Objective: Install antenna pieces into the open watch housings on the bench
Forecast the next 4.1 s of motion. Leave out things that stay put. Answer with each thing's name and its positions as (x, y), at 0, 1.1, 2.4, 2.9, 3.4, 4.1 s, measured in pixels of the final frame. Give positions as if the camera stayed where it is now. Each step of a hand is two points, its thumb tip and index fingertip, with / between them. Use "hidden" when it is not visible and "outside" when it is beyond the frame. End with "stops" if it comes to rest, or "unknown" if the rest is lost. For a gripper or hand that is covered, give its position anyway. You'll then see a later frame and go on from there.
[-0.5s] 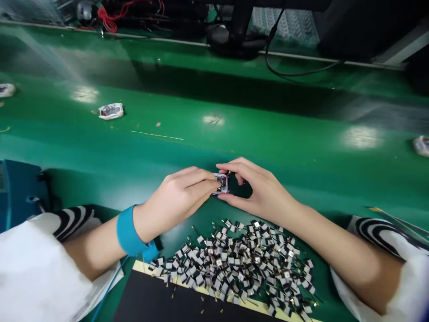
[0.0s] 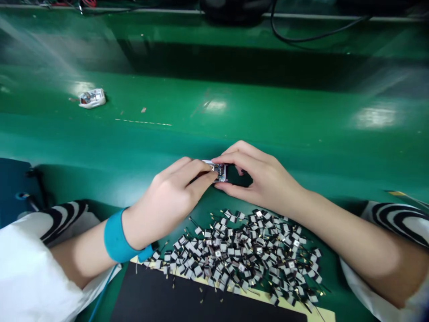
small black stick tool: hidden hidden hidden (244, 176) (240, 174) (232, 170)
left hand: (208, 182)/(217, 176) (213, 182)/(215, 180) (211, 184)/(217, 180) (208, 182)/(214, 180) stops
right hand: (219, 184)/(213, 164) (220, 185)/(214, 166) (247, 167)/(233, 152) (237, 183)/(231, 177) (230, 179)/(236, 185) (225, 173)/(236, 186)

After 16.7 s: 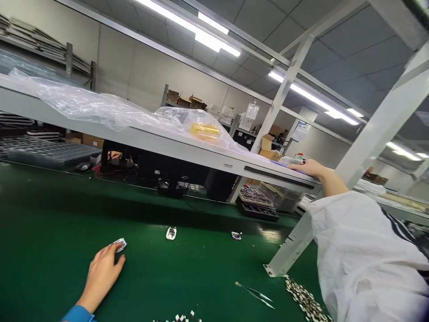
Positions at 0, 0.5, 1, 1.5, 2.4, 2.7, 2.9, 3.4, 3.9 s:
open watch housing: (120, 244) (109, 257) stops
pile of small antenna pieces: (184, 318) (184, 318) (184, 318) (184, 318) (184, 318) outside outside outside outside
left hand: (122, 253)/(123, 245) (106, 241)/(104, 235) (109, 238)/(107, 234) (126, 315)/(145, 274) outside outside outside/(161, 320) outside outside

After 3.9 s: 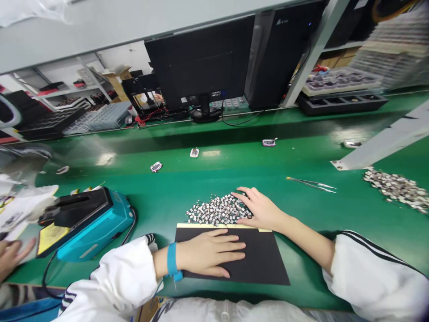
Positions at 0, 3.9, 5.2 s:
open watch housing: (194, 152) (208, 180) (208, 177)
black mat with yellow edge: (229, 254) (220, 248) (220, 248)
left hand: (230, 279)/(247, 256) (207, 181)/(208, 167) (198, 191)/(195, 190)
right hand: (238, 221)/(232, 194) (269, 166)/(265, 161) (214, 179)/(213, 175)

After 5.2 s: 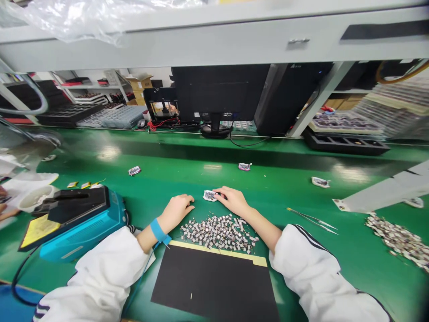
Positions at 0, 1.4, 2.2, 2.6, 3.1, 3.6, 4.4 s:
left hand: (197, 206)/(193, 204) (210, 197)/(213, 196) stops
right hand: (215, 196)/(214, 192) (216, 201)/(211, 191) (217, 199)/(214, 190) (216, 199)/(214, 191) (216, 198)/(214, 191) (217, 199)/(214, 190) (230, 202)/(226, 195)

